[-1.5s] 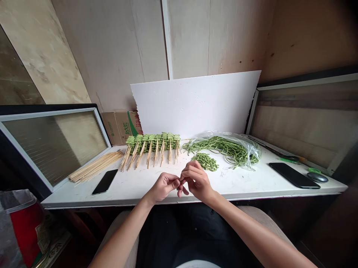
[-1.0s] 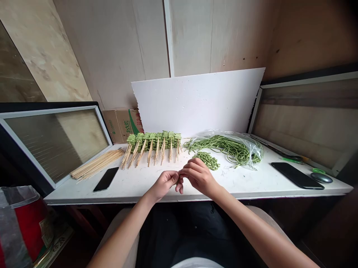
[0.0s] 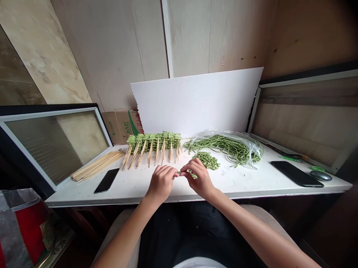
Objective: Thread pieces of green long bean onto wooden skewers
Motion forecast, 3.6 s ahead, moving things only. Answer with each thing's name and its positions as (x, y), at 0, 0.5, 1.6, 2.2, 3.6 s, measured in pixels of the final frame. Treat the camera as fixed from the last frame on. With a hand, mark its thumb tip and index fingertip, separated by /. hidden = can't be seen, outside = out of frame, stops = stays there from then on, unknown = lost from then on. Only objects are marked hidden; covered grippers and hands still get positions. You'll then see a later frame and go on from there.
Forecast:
left hand: (169, 174)/(177, 178) (172, 176)/(177, 182) (174, 174)/(173, 183) (167, 165)/(167, 170) (180, 174)/(179, 173)
right hand: (182, 170)/(181, 173) (185, 173)/(181, 176) (177, 180)/(178, 185) (205, 155)/(206, 155) (184, 175)/(183, 172)

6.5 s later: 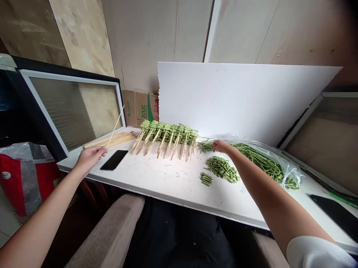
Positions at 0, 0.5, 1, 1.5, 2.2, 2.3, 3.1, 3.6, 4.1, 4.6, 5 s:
wooden skewer: (115, 127) (126, 125) (134, 122) (146, 113) hidden hidden (231, 175) (232, 179) (218, 164) stops
green bean piece: hidden hidden hidden hidden (235, 146) (237, 149) (251, 154) (246, 155) (265, 144) (270, 143) (260, 148)
left hand: (109, 149)/(107, 150) (119, 147)/(118, 148) (127, 145)/(126, 147) (138, 140)/(137, 141) (182, 160)/(180, 160) (192, 165)/(190, 167) (221, 192)/(220, 195) (226, 199)/(221, 200) (208, 179)/(204, 178) (201, 176)/(199, 176) (199, 175)/(199, 176)
right hand: (213, 151)/(212, 150) (218, 156)/(216, 155) unknown

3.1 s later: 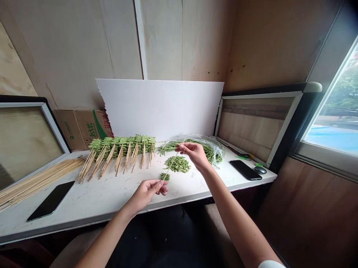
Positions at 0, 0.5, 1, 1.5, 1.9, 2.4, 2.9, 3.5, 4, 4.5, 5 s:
wooden skewer: (171, 165) (171, 169) (165, 161) (161, 161) (162, 160) (160, 160) (160, 160) (159, 161) (159, 161) (161, 161) (162, 161)
green bean piece: (179, 146) (176, 148) (187, 137) (188, 135) (183, 140) (181, 141) (181, 142) (179, 143) (178, 143) (179, 143) (183, 144)
left hand: (165, 181)/(168, 185) (169, 185)/(169, 188) (157, 175)/(156, 176) (151, 175)/(152, 176) (149, 175)/(151, 176) (147, 173)/(148, 175) (146, 173)/(148, 174) (145, 172)/(148, 174) (145, 173)/(148, 176) (147, 173)/(147, 181) (151, 175)/(152, 179)
right hand: (179, 145)/(177, 146) (178, 148)/(175, 149) (189, 136)/(185, 138) (190, 136)/(187, 137) (185, 140)/(181, 141) (184, 141)/(180, 142) (183, 141)/(179, 142) (181, 141)/(178, 143) (180, 143)/(177, 143) (180, 143)/(178, 143) (184, 140)/(183, 141)

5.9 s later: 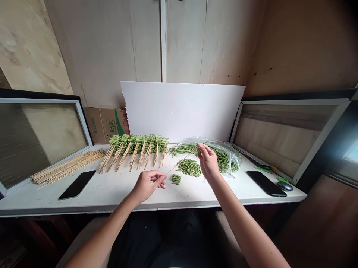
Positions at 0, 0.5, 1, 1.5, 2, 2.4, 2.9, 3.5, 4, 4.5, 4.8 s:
wooden skewer: (177, 165) (178, 166) (178, 167) (172, 171) (161, 160) (161, 161) (163, 161) (167, 159) stops
green bean piece: (198, 150) (195, 152) (187, 156) (182, 157) (168, 154) (169, 155) (171, 157) stops
left hand: (167, 177)/(166, 180) (169, 178)/(170, 183) (171, 178)/(172, 182) (172, 177)/(170, 177) (155, 167)/(153, 168) (155, 168)/(154, 169) (155, 167)/(154, 169) (153, 166)/(153, 167) (153, 167)/(154, 167) (150, 167)/(152, 168) (150, 167)/(152, 168)
right hand: (199, 145)/(197, 145) (199, 146)/(199, 149) (189, 152)/(189, 155) (182, 156)/(181, 157) (176, 174)/(176, 176) (177, 175)/(175, 177) (176, 168)/(177, 167) (195, 147)/(193, 147) (193, 149)/(191, 148) stops

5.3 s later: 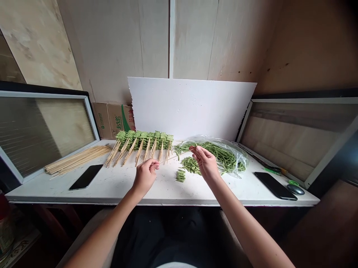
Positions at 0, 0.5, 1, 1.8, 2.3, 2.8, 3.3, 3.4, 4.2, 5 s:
green bean piece: (195, 147) (195, 148) (195, 151) (192, 153) (189, 156) (184, 158) (184, 158) (183, 158) (181, 158) (175, 155)
left hand: (155, 164)/(159, 165) (153, 163)/(158, 164) (152, 167)/(159, 166) (146, 168)/(156, 164) (150, 163)/(155, 164) (147, 168)/(157, 165) (149, 169)/(158, 166) (149, 169)/(158, 166) (150, 167)/(158, 165) (150, 164)/(156, 163)
right hand: (197, 148)/(195, 147) (197, 148)/(196, 148) (196, 149)/(195, 150) (192, 152)/(191, 152) (190, 154)/(189, 155) (185, 157)/(184, 159) (184, 158)/(184, 160) (184, 158)/(183, 160) (182, 158)/(180, 160) (185, 171)/(181, 171)

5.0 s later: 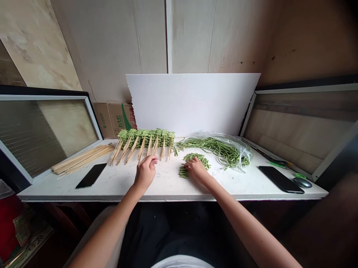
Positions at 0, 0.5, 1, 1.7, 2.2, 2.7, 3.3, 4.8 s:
green bean piece: hidden (192, 149) (195, 146) (196, 145) (194, 146) (192, 148) (193, 147) (181, 155)
right hand: (187, 167)/(184, 167) (193, 151)/(191, 149) (199, 145)/(195, 146) (198, 145)/(195, 144) (197, 145)/(194, 146) (194, 147)/(191, 148) (193, 148)/(192, 148) (183, 155)/(181, 157)

